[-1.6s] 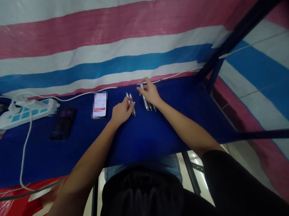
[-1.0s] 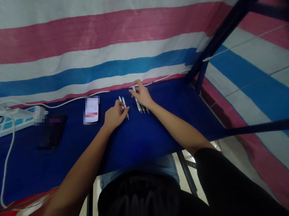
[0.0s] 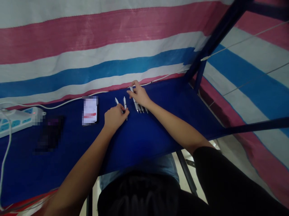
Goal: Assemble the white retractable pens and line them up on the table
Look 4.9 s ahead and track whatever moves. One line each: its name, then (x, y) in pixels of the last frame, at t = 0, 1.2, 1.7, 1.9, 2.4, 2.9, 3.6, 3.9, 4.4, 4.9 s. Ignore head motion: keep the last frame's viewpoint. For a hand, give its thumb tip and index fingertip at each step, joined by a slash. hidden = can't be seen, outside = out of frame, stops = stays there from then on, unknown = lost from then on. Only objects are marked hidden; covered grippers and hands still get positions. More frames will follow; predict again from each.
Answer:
white retractable pen with grey grip: (135, 99) (133, 105) stops
white retractable pen with grey grip: (119, 106) (117, 100) (114, 101) (112, 100) (116, 100) (114, 99) (114, 103) (115, 101) (119, 99) (125, 99)
left hand: (127, 109)/(123, 111) (117, 98)/(118, 104) (118, 100)/(114, 95) (121, 99)/(119, 99) (116, 100)/(121, 99) (116, 96)/(118, 97) (110, 98)/(111, 98) (110, 93)/(110, 97) (109, 95)/(109, 98) (122, 104)/(121, 102)
right hand: (127, 91)/(129, 87) (125, 97)/(123, 86) (126, 100)/(125, 91) (121, 105)/(125, 107) (125, 99)/(137, 107) (123, 104)/(131, 107) (121, 110)/(131, 114) (123, 104)/(128, 108) (125, 104)/(130, 101) (130, 93)/(131, 91)

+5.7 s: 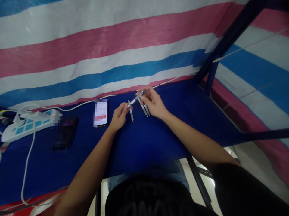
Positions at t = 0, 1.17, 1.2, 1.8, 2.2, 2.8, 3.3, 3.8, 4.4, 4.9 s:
white retractable pen with grey grip: (135, 100) (134, 101) (134, 101) (135, 101) (136, 102) (135, 102) (134, 105) (133, 103) (132, 105) (140, 118)
left hand: (129, 104)/(133, 109) (130, 107)/(130, 106) (130, 106)/(130, 106) (131, 106)/(131, 107) (131, 107)/(131, 110) (130, 107)/(129, 108) (131, 107)/(130, 109) (127, 103)/(129, 105) (125, 102)/(125, 109) (137, 106)/(136, 114)
right hand: (139, 96)/(140, 92) (150, 83)/(152, 80) (151, 83)/(153, 80) (148, 87)/(150, 83) (140, 98)/(143, 96) (140, 101)/(145, 97) (142, 94)/(150, 100) (141, 98)/(146, 101) (139, 103)/(148, 111) (136, 115)/(131, 104)

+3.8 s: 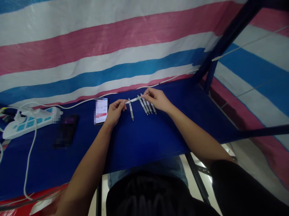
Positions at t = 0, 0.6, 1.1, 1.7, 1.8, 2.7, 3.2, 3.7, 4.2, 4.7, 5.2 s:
white retractable pen with grey grip: (133, 100) (132, 103) (140, 115) (143, 103) (142, 102) (143, 100) (147, 97) (143, 98) (140, 100) stops
left hand: (127, 100)/(129, 103) (125, 99)/(125, 107) (137, 104)/(136, 111) (136, 110)/(136, 110) (136, 110)/(134, 111) (133, 109)/(134, 106) (145, 111)/(146, 104) (137, 106)/(134, 101) (129, 109)/(126, 101) (128, 107)/(123, 97) (128, 108)/(123, 95)
right hand: (141, 95)/(146, 98) (139, 101)/(148, 108) (136, 112)/(131, 101) (139, 97)/(138, 90) (137, 96)/(137, 88) (138, 92)/(139, 87) (143, 88)/(144, 83) (139, 90)/(141, 86) (136, 93)/(136, 87) stops

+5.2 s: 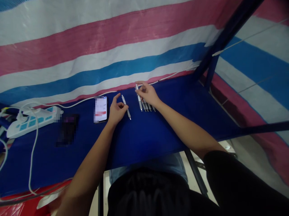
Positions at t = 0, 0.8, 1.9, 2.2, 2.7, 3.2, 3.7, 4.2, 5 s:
left hand: (127, 106)/(122, 93) (128, 106)/(124, 94) (128, 107)/(125, 94) (129, 107)/(125, 95) (129, 108)/(125, 95) (132, 106)/(127, 92) (133, 107)/(129, 93) (133, 107)/(128, 93) (134, 105)/(128, 93)

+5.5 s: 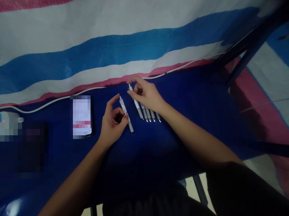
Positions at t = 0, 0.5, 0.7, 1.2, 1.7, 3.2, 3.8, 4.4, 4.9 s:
white retractable pen with grey grip: (136, 103) (138, 103) (136, 101) (139, 108) stops
white retractable pen with grey grip: (126, 114) (127, 114) (127, 115) (127, 114) (117, 111) (124, 109) (134, 108) (136, 109) (134, 106)
left hand: (131, 115)/(121, 94) (131, 115)/(121, 95) (131, 115)/(121, 94) (130, 115)/(121, 95) (120, 107)/(101, 93) (119, 107)/(120, 108) (129, 113)/(128, 111) (129, 113)/(134, 121) (126, 110)/(128, 124)
right hand: (129, 92)/(127, 85) (130, 92)/(128, 85) (131, 91)/(126, 83) (134, 95)/(127, 90) (128, 99)/(125, 94) (138, 108)/(143, 108) (145, 98)/(146, 97) (149, 97)/(152, 86) (166, 84)/(174, 72)

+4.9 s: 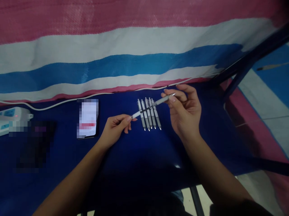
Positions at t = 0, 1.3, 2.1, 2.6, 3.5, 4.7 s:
white retractable pen with grey grip: (140, 113) (139, 113) (139, 118) (135, 120) (137, 120) (128, 120)
left hand: (132, 115)/(131, 128) (132, 117)/(134, 124) (133, 120)/(133, 125) (129, 115)/(129, 129) (136, 123)/(135, 118) (127, 111)/(127, 112)
right hand: (169, 97)/(175, 88) (154, 105)/(158, 101) (153, 114)/(152, 111) (153, 119)/(149, 116) (151, 116)/(157, 121) (140, 126)/(147, 131)

